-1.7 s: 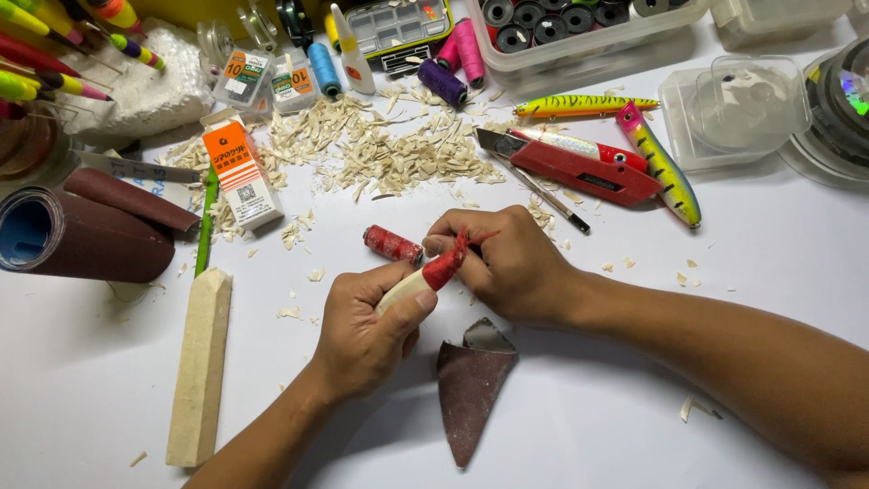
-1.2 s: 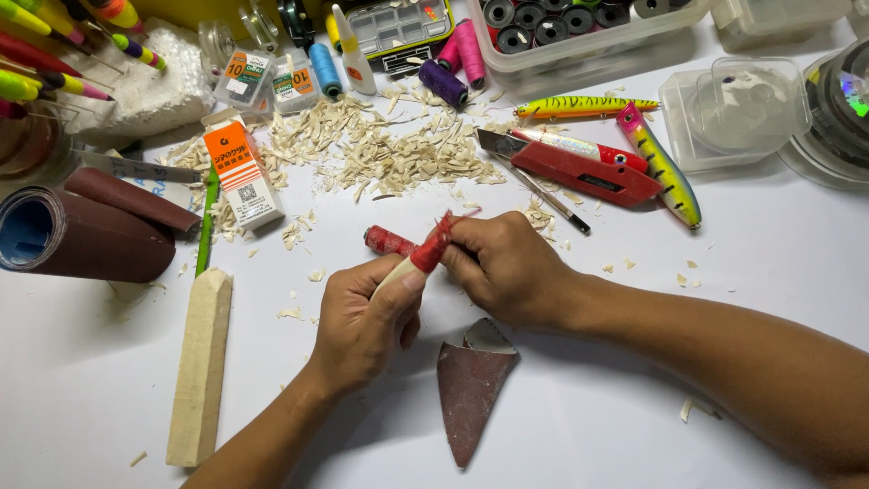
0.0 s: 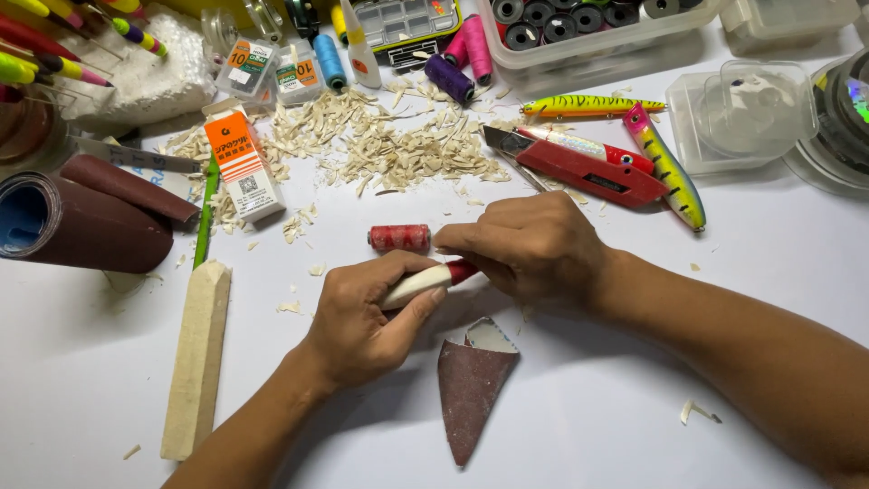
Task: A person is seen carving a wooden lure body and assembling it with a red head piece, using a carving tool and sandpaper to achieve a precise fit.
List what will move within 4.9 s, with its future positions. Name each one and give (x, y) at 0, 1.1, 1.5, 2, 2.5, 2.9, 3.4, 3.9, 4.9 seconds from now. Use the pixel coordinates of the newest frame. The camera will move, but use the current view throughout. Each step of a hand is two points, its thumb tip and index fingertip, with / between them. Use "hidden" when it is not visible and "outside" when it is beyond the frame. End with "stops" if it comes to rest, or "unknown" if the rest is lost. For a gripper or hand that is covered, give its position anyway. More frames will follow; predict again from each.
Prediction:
wooden lure body wrapped with red thread: (430, 280) (420, 277) (398, 264) (418, 294) (418, 286) (394, 270) (386, 268) (388, 274) (412, 297)
red thread spool: (399, 238) (399, 238) (400, 227) (408, 206) (424, 207) (424, 209) (437, 217) (446, 230) hidden
left hand: (445, 286)/(450, 272) (409, 253)/(411, 288) (356, 236)/(385, 281) (395, 256)/(396, 297) (394, 260)/(395, 301) (362, 242)/(376, 284) (350, 241)/(366, 278) (354, 244)/(372, 286) (382, 257)/(390, 302)
right hand: (455, 237)/(430, 237) (442, 253)/(416, 252) (429, 280)/(428, 284) (441, 247)/(422, 246) (443, 259)/(412, 258) (432, 299)/(406, 304) (425, 304)/(402, 302) (423, 300)/(410, 302) (440, 260)/(417, 258)

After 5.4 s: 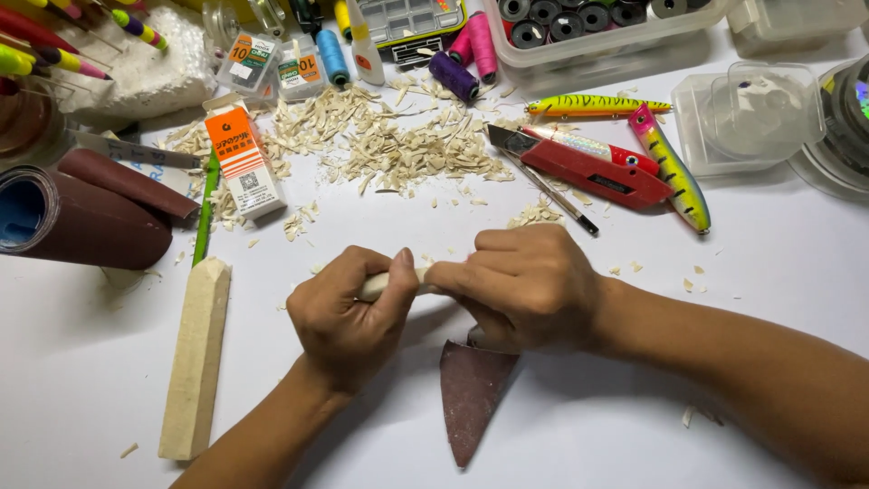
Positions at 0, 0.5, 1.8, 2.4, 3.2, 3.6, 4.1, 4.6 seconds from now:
wooden lure body wrapped with red thread: (418, 280) (415, 251) (444, 269) (410, 225) (456, 284) (388, 215) (433, 259) (403, 222)
left hand: (403, 248)/(396, 282) (412, 261)/(406, 234) (425, 268)/(441, 250) (396, 243)/(403, 211) (433, 282)/(462, 275) (370, 231)/(379, 209) (416, 258)/(429, 240) (381, 235)/(397, 207)
right hand: (439, 280)/(407, 274) (438, 242)/(444, 258) (457, 207)/(443, 220) (443, 227)/(445, 237) (460, 220)/(444, 228) (435, 237)/(430, 240) (460, 219)/(447, 227) (440, 239)/(436, 241)

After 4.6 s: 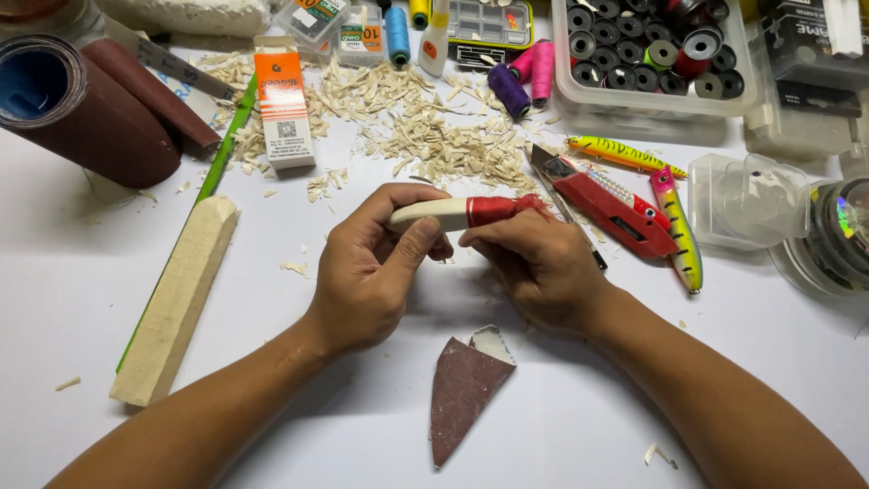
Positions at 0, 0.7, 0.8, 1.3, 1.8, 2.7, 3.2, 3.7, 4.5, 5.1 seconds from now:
wooden lure body wrapped with red thread: (454, 213) (453, 215) (452, 213) (455, 212) (454, 211) (428, 181) (451, 154) (512, 211) (508, 190) (513, 243)
left hand: (431, 220)/(450, 198) (428, 229)/(442, 202) (428, 225)/(441, 201) (430, 222)/(443, 205) (427, 217)/(443, 206) (408, 192)/(422, 175) (441, 167)/(442, 150) (499, 210)/(512, 193) (502, 193)/(498, 174) (500, 232)/(513, 227)
right hand: (474, 240)/(469, 241) (519, 205)/(513, 235) (515, 200)/(496, 204) (517, 202)/(499, 210) (509, 206)/(488, 205) (481, 226)/(466, 236) (483, 221)/(463, 227) (541, 184)/(526, 188) (521, 224)/(524, 224) (548, 223)/(538, 238)

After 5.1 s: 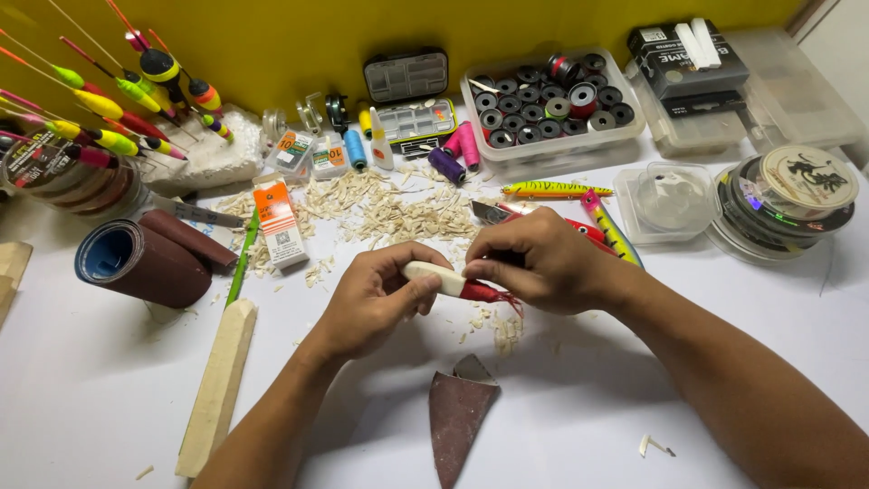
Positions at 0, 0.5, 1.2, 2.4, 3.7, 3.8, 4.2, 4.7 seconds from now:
wooden lure body wrapped with red thread: (452, 283) (446, 252) (421, 243) (435, 251) (439, 249) (438, 248) (442, 247) (443, 242)
left hand: (438, 276)/(451, 270) (433, 255)/(448, 248) (413, 253)/(411, 239) (439, 264)/(425, 246) (440, 265)/(423, 240) (442, 264)/(427, 240) (448, 257)/(446, 253) (433, 253)/(424, 238)
right hand: (467, 261)/(466, 274) (471, 226)/(473, 262) (451, 246)/(442, 256) (442, 243)/(450, 269) (448, 232)/(475, 293) (448, 230)/(473, 293) (446, 233)/(479, 286) (446, 237)/(471, 282)

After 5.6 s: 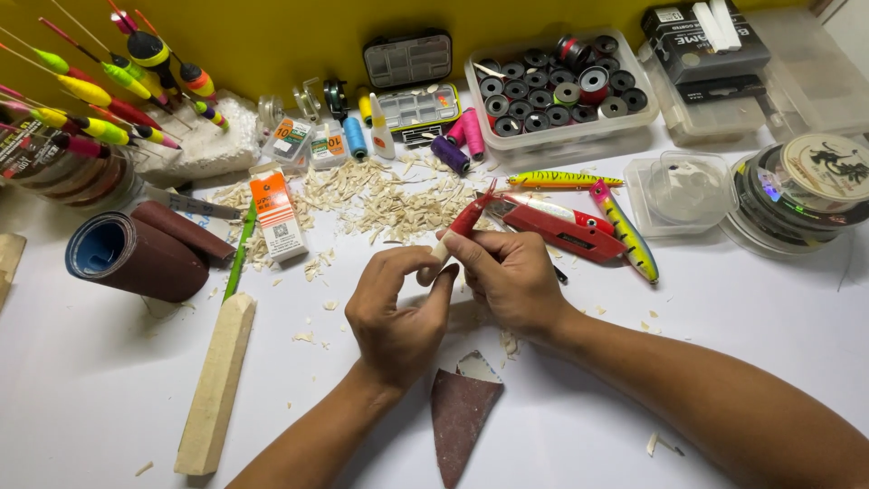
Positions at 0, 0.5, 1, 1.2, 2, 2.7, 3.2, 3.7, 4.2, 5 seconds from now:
wooden lure body wrapped with red thread: (444, 247) (438, 244) (437, 246) (438, 244) (435, 249) (441, 247) (439, 246) (419, 241) (420, 237) (439, 238)
left hand: (451, 261)/(439, 264) (447, 256)/(431, 229) (440, 253)/(445, 227) (432, 251)/(444, 222) (437, 268)/(425, 237) (442, 261)/(447, 226) (439, 258)/(440, 220) (413, 246)/(430, 223) (416, 248)/(424, 221) (436, 249)/(441, 226)
right hand: (445, 229)/(474, 281) (455, 228)/(470, 274) (447, 244)/(465, 296) (447, 246)/(462, 292) (447, 243)/(452, 283) (452, 233)/(470, 286) (456, 228)/(472, 282) (442, 242)/(422, 262) (449, 239)/(434, 257) (464, 237)/(447, 238)

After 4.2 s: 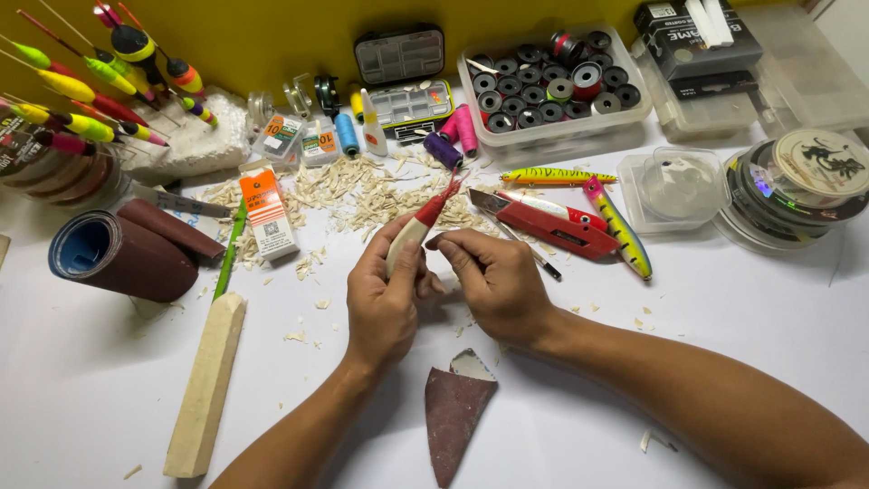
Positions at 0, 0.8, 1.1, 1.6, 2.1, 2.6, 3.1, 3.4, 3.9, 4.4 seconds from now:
wooden lure body wrapped with red thread: (413, 232) (432, 233) (457, 262) (428, 240) (443, 268) (452, 270) (436, 263) (451, 270) (407, 234) (436, 253)
left hand: (409, 244)/(417, 216) (429, 244)/(434, 221) (453, 270)/(464, 249) (426, 245)/(438, 219) (468, 267)/(459, 256) (459, 268)/(459, 271) (448, 254)/(449, 263) (455, 265)/(459, 266) (412, 237)/(420, 229) (444, 251)/(452, 237)
right hand: (443, 234)/(427, 252) (457, 231)/(440, 233) (477, 217)/(464, 228) (456, 259)/(454, 260) (465, 245)/(456, 251) (468, 228)/(457, 244) (460, 246)/(451, 256) (466, 227)/(457, 246) (447, 262)/(438, 267) (461, 242)/(455, 240)

